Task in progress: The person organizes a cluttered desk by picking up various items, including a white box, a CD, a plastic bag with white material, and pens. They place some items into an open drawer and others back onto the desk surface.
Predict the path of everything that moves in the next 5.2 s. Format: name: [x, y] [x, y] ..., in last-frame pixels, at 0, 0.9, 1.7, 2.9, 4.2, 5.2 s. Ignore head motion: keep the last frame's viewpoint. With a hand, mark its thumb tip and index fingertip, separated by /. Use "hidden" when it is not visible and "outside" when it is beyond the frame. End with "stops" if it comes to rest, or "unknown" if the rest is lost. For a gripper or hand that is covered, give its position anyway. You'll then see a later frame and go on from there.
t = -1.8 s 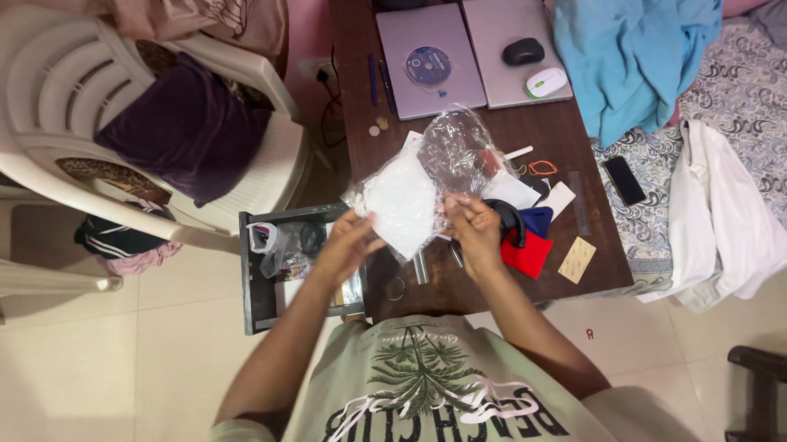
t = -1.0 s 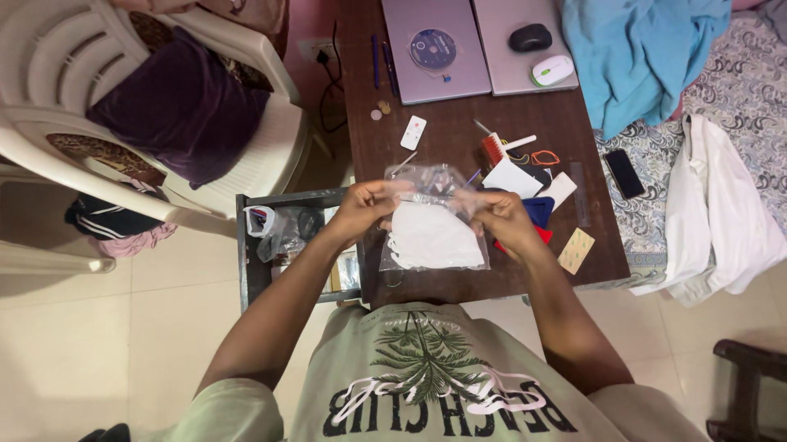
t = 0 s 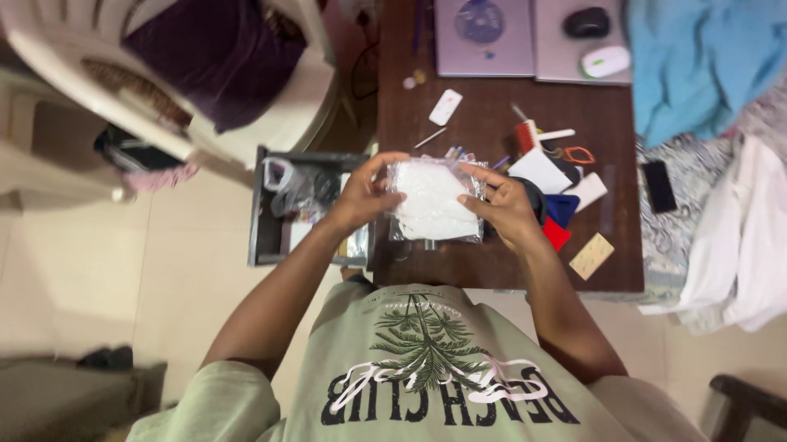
clear plastic bag with white mask: [434, 201] [286, 228] [338, 216] [372, 198] hidden hidden
left hand: [404, 200]/[407, 161] [254, 236]/[265, 204] [314, 210]/[330, 195] [369, 206]/[374, 206] [380, 215]/[385, 211] [453, 177]/[455, 180]
right hand: [463, 201]/[462, 169] [305, 235]/[315, 192] [330, 235]/[348, 219] [348, 215]/[376, 190] [470, 328]/[478, 314] [521, 259]/[519, 251]

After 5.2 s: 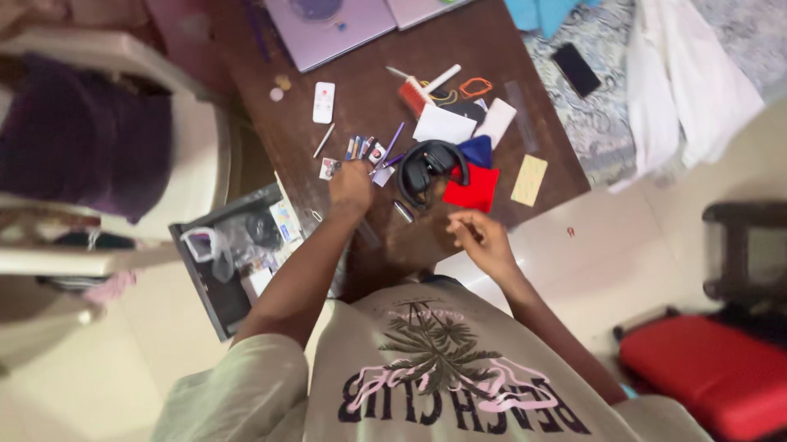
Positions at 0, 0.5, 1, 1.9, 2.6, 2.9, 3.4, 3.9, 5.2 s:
purple pen: [386, 165] [440, 163] [403, 173] [407, 181] [433, 144] [409, 148] [386, 150] [391, 156] [391, 200]
left hand: [365, 173]/[368, 174] [387, 193]/[384, 169] [266, 127]/[351, 72] [267, 117]/[357, 65] [316, 136]/[371, 91] [363, 156]/[380, 127] [343, 137]/[358, 146] [353, 157]/[344, 140] [343, 203]/[342, 189]
right hand: [457, 227]/[453, 219] [416, 171]/[400, 181] [362, 183]/[360, 173] [369, 193]/[369, 183] [417, 151]/[407, 134] [425, 142]/[408, 135] [401, 156]/[397, 146] [404, 161]/[399, 147] [413, 203]/[408, 193]

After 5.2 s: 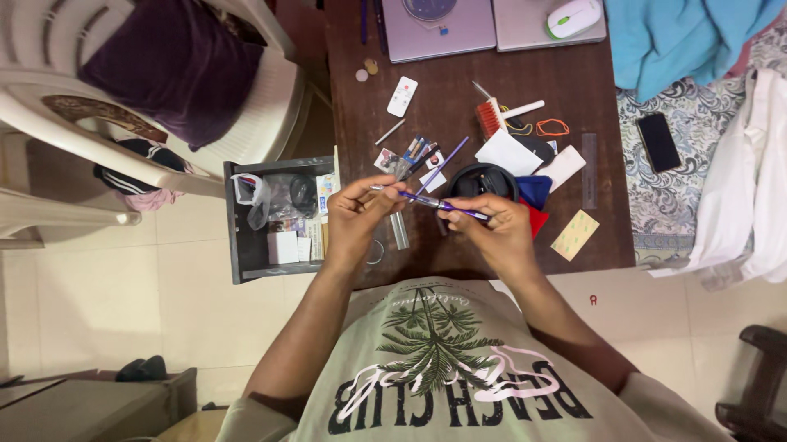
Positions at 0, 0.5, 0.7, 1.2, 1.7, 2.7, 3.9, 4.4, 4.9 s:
purple pen: [437, 204] [439, 201] [445, 204] [429, 208] [420, 220] [394, 241] [394, 234] [426, 246] [441, 262]
silver and purple pen cap: [441, 226] [441, 226] [441, 226] [441, 226] [441, 226] [441, 226] [411, 190] [430, 199] [447, 233]
left hand: [390, 191]/[393, 178] [386, 193]/[393, 175] [407, 198]/[419, 181] [407, 200]/[420, 193] [390, 205]/[405, 197] [368, 220]/[381, 213] [384, 206]/[406, 210] [419, 218]/[444, 229] [440, 247]/[460, 237]
right hand: [456, 214]/[453, 203] [459, 213]/[458, 202] [457, 214]/[456, 202] [456, 207]/[442, 215] [440, 210]/[424, 230] [441, 203]/[436, 203] [428, 172]/[426, 164] [443, 180]/[443, 173] [453, 212]/[449, 203]

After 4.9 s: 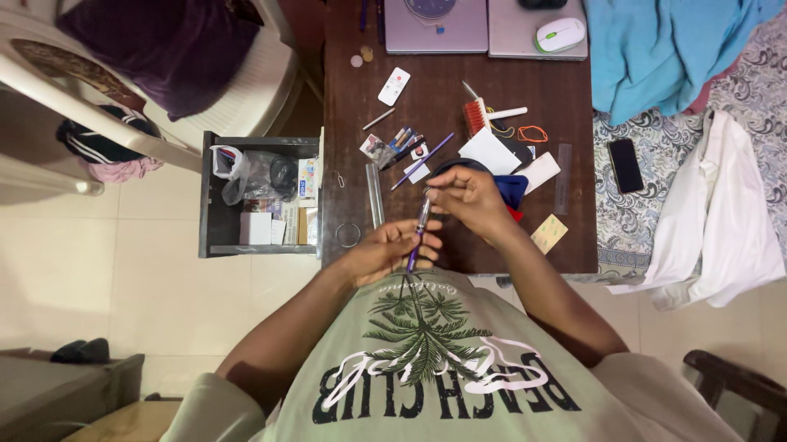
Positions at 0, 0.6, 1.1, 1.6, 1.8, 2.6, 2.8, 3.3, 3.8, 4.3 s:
purple pen: [416, 243] [374, 193] [297, 176] [267, 180] [265, 179] [255, 159] [263, 166] [272, 158] [294, 147] [327, 139]
silver and purple pen cap: [425, 210] [383, 174] [349, 123] [291, 182] [295, 184] [348, 157] [325, 160] [335, 155] [341, 146] [374, 142]
left hand: [416, 228]/[437, 221] [374, 197]/[390, 185] [294, 180]/[316, 179] [267, 182]/[282, 188] [265, 180]/[277, 182] [259, 164]/[270, 148] [270, 171]/[284, 156] [279, 166]/[291, 151] [300, 153]/[311, 135] [338, 144]/[343, 135]
right hand: [432, 194]/[430, 185] [393, 161]/[395, 153] [359, 107]/[361, 95] [302, 192]/[307, 185] [294, 187]/[316, 200] [356, 146]/[365, 131] [339, 154]/[353, 148] [356, 149]/[372, 146] [360, 140]/[383, 141] [396, 146]/[403, 134]

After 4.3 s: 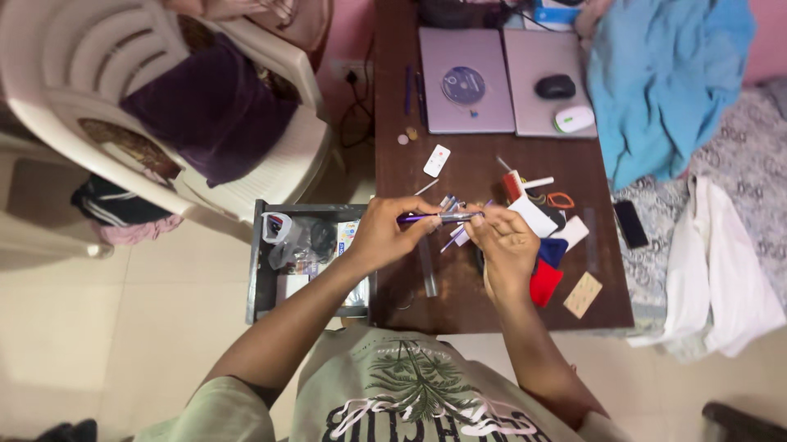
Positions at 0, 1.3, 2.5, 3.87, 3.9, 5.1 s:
purple pen: [424, 217] [429, 251] [444, 245] [429, 253] [430, 251] [436, 255]
silver and purple pen cap: [456, 217] [443, 253] [461, 237] [454, 243] [456, 240] [475, 235]
left hand: [436, 222]/[438, 213] [427, 262]/[437, 252] [449, 249]/[451, 257] [438, 254]/[437, 252] [438, 254]/[437, 251] [435, 262]/[442, 251]
right hand: [477, 221]/[482, 211] [442, 260]/[441, 247] [455, 240]/[453, 236] [453, 245]/[450, 237] [453, 244]/[450, 237] [495, 219]/[488, 207]

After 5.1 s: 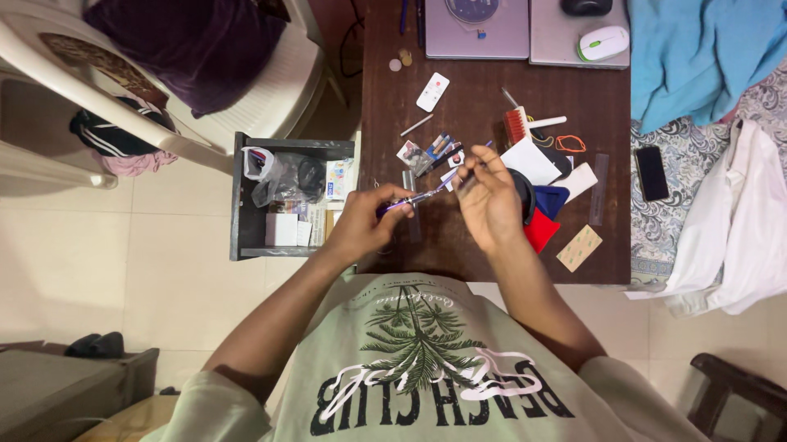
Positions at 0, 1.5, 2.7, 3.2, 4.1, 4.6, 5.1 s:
purple pen: [408, 201] [398, 232] [388, 219] [367, 201] [344, 233] [307, 226] [310, 200]
silver and purple pen cap: [457, 180] [439, 211] [411, 209] [365, 183] [337, 205] [301, 200] [306, 175]
black marker pen: [443, 157] [443, 157] [436, 157] [445, 144] [349, 229] [313, 224] [315, 196]
thin white stick: [416, 125] [416, 125] [416, 125] [416, 125] [416, 125] [406, 110] [409, 128]
left hand: [407, 209]/[416, 197] [398, 237]/[401, 232] [388, 227]/[393, 213] [371, 212]/[375, 192] [343, 212]/[352, 207] [309, 212]/[319, 209] [311, 182]/[321, 182]
right hand: [481, 162]/[474, 149] [446, 202]/[438, 202] [443, 178]/[438, 164] [448, 158]/[449, 148] [440, 141]/[437, 136] [409, 147]/[412, 137] [418, 133]/[420, 131]

